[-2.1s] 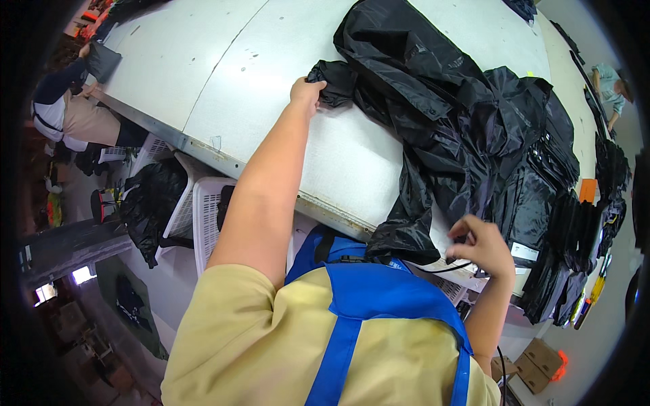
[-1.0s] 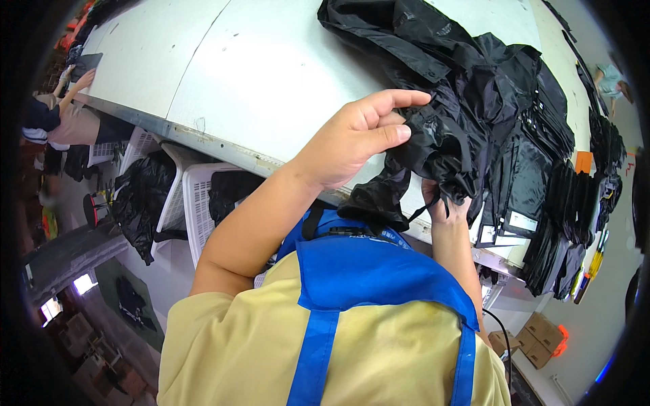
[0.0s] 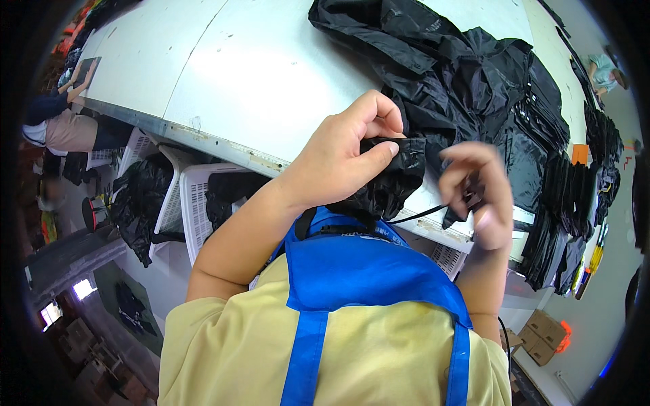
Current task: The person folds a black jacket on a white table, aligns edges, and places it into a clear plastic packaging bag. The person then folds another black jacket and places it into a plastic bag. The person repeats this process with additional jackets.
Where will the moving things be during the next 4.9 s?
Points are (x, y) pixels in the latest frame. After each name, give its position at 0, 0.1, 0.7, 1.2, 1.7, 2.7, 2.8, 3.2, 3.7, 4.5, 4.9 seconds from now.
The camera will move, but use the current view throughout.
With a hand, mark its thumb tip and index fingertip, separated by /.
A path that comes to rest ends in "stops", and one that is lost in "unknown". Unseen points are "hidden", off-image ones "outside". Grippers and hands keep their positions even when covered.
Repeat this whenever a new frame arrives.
black jacket: (442, 86) (442, 88) (445, 89) (446, 83) (444, 84) (443, 84) (442, 83) (438, 83) (437, 91) (413, 58) (415, 37)
thread snips with black cord: (471, 191) (475, 169) (427, 165) (460, 160) (437, 164) (445, 164) (465, 154) (413, 159) (469, 148) (373, 170) (378, 169)
left hand: (393, 150)/(395, 128) (396, 152)/(398, 129) (400, 157)/(405, 138) (399, 162)/(406, 135) (401, 157)/(405, 141) (392, 187)/(412, 188) (398, 215)/(416, 213) (355, 151)/(359, 140) (248, 113)/(246, 94) (421, 142)/(460, 99) outside
right hand: (460, 215)/(449, 172) (462, 171)/(471, 142) (437, 179)/(445, 161) (436, 175)/(436, 131) (441, 179)/(452, 160) (415, 164)/(438, 163) (431, 143)/(449, 154) (399, 154)/(415, 155) (456, 150)/(467, 146) (361, 175)/(373, 153) (378, 179)/(375, 161)

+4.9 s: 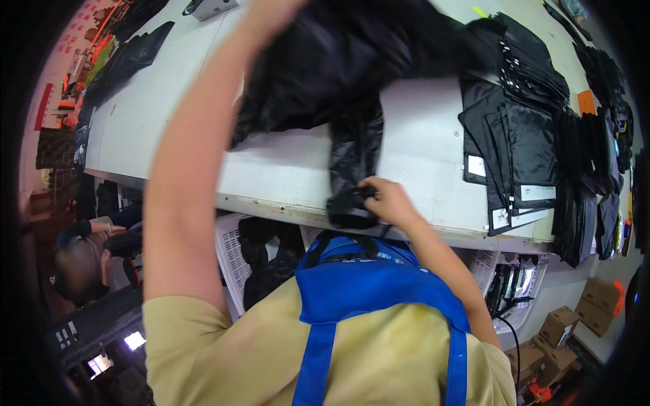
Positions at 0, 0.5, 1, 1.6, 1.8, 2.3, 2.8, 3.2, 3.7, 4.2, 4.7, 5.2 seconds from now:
black jacket: (350, 56) (305, 83) (390, 125) (362, 131) (367, 135) (398, 139) (376, 132) (357, 131) (339, 142) (313, 165) (257, 177) (260, 174)
thread snips with black cord: (368, 192) hidden hidden hidden hidden hidden hidden hidden hidden (398, 102) (350, 161) (363, 115)
left hand: (299, 2)/outside (186, 50)/(214, 13) (372, 149)/(363, 121) (246, 175)/(246, 157) (248, 181)/(237, 155) (361, 76)/(363, 61) (240, 119)/(237, 111) (352, 150)/(363, 134) (410, 136)/(407, 99) (333, 215)/(306, 137) (284, 216)/(222, 159) (288, 241)/(292, 225)
right hand: (370, 202)/(363, 185) (564, 120)/(563, 113) (493, 157)/(495, 147) (456, 88)/(459, 82) (489, 68)/(488, 64) (574, 215)/(586, 189) (524, 217)/(526, 211) (459, 245)/(462, 244) (463, 246)/(463, 246) (364, 142)/(344, 83) (326, 181)/(318, 170) (330, 134)/(339, 129)

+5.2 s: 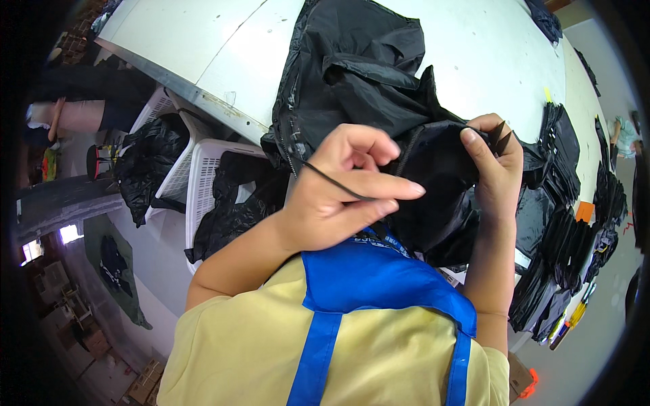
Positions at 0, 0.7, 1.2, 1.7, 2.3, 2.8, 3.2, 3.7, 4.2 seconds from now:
black jacket: (381, 122) (388, 123) (391, 135) (391, 138) (397, 136) (402, 136) (404, 133) (405, 138) (400, 138)
thread snips with black cord: (498, 140) (445, 215) (462, 198) (463, 172) (493, 183) (489, 166) (500, 177) (491, 168) (492, 162)
left hand: (392, 208)/(409, 195) (414, 177)/(416, 178) (409, 189)/(400, 182) (411, 198)/(407, 178) (415, 187)/(410, 186) (410, 188)/(444, 171) (409, 192)/(431, 166) (413, 200)/(426, 174) (410, 189)/(418, 170)
right hand: (463, 133)/(466, 133) (419, 193)/(433, 195) (448, 206)/(448, 187) (428, 182)/(433, 178) (463, 170)/(466, 170) (462, 158)/(465, 154) (481, 184)/(476, 160) (455, 189)/(453, 139) (459, 168)/(455, 169)

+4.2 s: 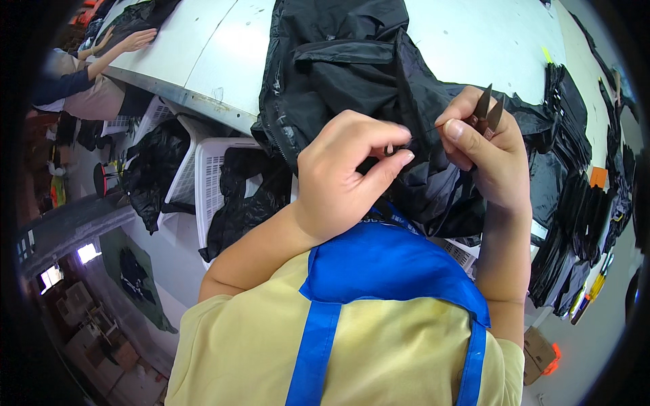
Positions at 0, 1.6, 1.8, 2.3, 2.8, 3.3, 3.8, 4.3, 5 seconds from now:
black jacket: (376, 101) (381, 93) (387, 87) (390, 111) (419, 132) (441, 146) (492, 146) (435, 111) (381, 107)
thread snips with black cord: (485, 115) (488, 137) (493, 125) (563, 138) (584, 152) (602, 168) (618, 183) (535, 50) (467, 20)
left hand: (398, 157)/(400, 133) (395, 156)/(418, 114) (394, 161)/(417, 108) (357, 163)/(373, 117) (317, 104)/(312, 60) (381, 23)/outside unknown
right hand: (446, 125)/(444, 128) (473, 142)/(467, 116) (463, 134)/(462, 101) (542, 130)/(540, 132) (555, 301)/(553, 303) (470, 365)/(467, 366) (601, 188)/(608, 140) (500, 62)/(508, 56) (428, 70)/(403, 5)

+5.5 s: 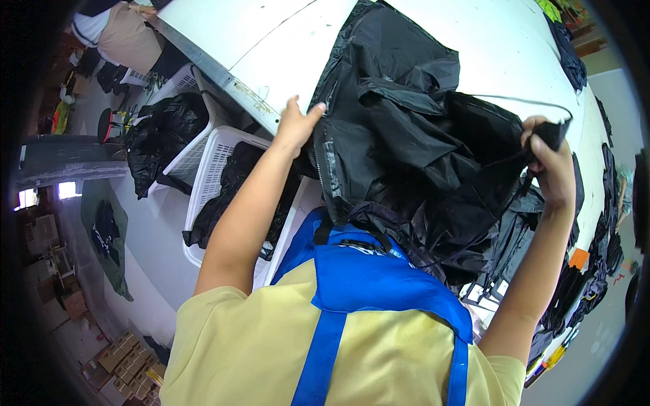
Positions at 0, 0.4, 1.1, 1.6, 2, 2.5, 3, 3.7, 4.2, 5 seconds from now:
black jacket: (416, 152) (452, 151) (392, 162) (389, 157) (397, 167) (411, 190) (413, 191) (415, 190) (429, 203) (432, 211)
thread snips with black cord: (543, 142) hidden hidden hidden (443, 146) (479, 145) (484, 168) (467, 223) (529, 221) (480, 165)
left hand: (320, 106)/(292, 93) (387, 166)/(376, 143) (282, 138)/(274, 129) (271, 114)/(273, 110) (303, 91)/(299, 89) (397, 140)/(400, 136) (406, 164)/(410, 158) (439, 121)/(439, 114) (467, 122)/(453, 121) (498, 145)/(476, 148)
right hand: (529, 145)/(526, 129) (545, 126)/(541, 115) (395, 179)/(389, 167) (396, 181)/(391, 169) (417, 153)/(419, 148) (420, 155)/(435, 150) (427, 159)/(441, 163) (426, 212)/(436, 208) (508, 231)/(518, 190) (480, 188)/(495, 179)

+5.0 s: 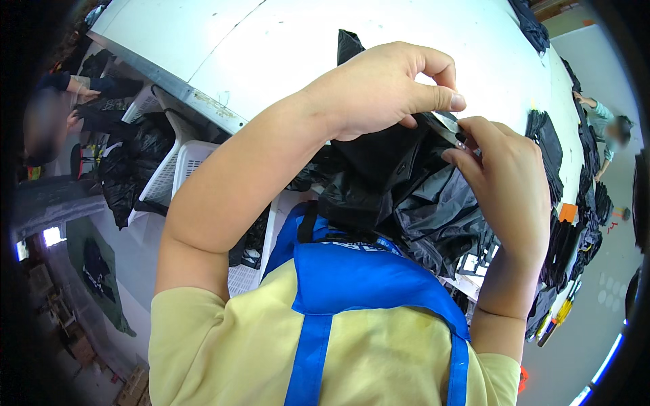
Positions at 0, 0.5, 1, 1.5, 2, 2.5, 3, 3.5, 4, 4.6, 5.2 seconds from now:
black jacket: (411, 188) (413, 188) (401, 157) (423, 173) (440, 130) (431, 114) (460, 113) (451, 117) (378, 156) (370, 152) (366, 157)
thread snips with black cord: (453, 130) (455, 134) (516, 173) (510, 214) (492, 174) (448, 105) (482, 160) (473, 196) (466, 220) (468, 201) (463, 208)
left hand: (468, 105)/(445, 113) (457, 102)/(443, 110) (171, 175)/(165, 132) (411, 136)/(394, 116) outside outside unknown
right hand: (457, 153)/(470, 142) (456, 155)/(466, 137) (504, 172)/(504, 166) (505, 208)/(512, 207) (538, 230)/(548, 229) (430, 99)/(419, 96) (470, 153)/(465, 164) (519, 234)/(516, 240) (454, 226)/(467, 207) (457, 207)/(461, 209) (453, 216)/(458, 219)

